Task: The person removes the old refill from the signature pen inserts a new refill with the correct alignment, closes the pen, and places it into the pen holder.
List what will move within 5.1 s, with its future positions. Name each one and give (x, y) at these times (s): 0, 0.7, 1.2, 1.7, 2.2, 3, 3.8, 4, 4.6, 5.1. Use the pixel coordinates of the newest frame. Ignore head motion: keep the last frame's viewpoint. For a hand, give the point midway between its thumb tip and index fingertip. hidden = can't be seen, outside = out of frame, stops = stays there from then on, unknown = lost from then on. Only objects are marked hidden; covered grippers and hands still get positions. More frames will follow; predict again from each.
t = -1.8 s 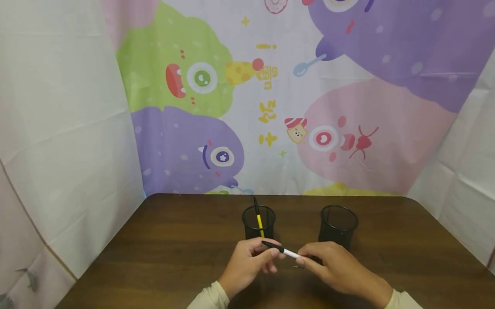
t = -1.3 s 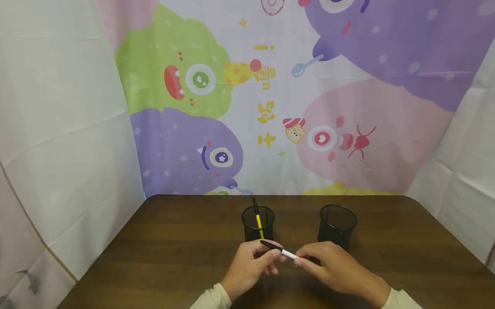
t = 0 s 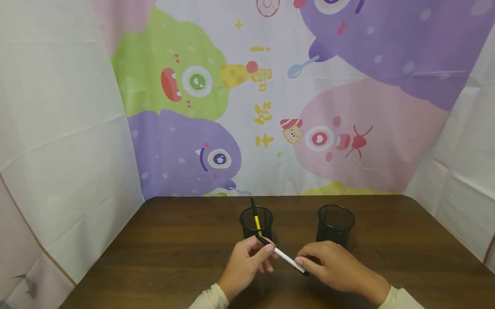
white and black signature pen: (282, 254) (278, 251) (273, 246) (268, 242) (262, 235) (253, 220) (246, 207) (244, 206) (242, 209) (244, 211)
left hand: (271, 243) (267, 238) (263, 234) (258, 230) (252, 223) (244, 209) (236, 199) (235, 197) (234, 199) (236, 203)

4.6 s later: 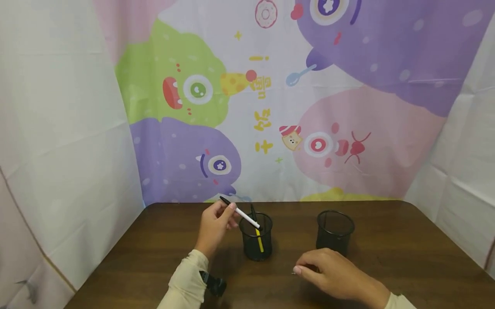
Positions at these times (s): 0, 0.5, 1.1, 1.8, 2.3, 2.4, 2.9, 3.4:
white and black signature pen: (241, 214) (243, 216) (244, 224) (248, 227) (248, 230) stops
left hand: (234, 204) (235, 208) (238, 214) (244, 215) stops

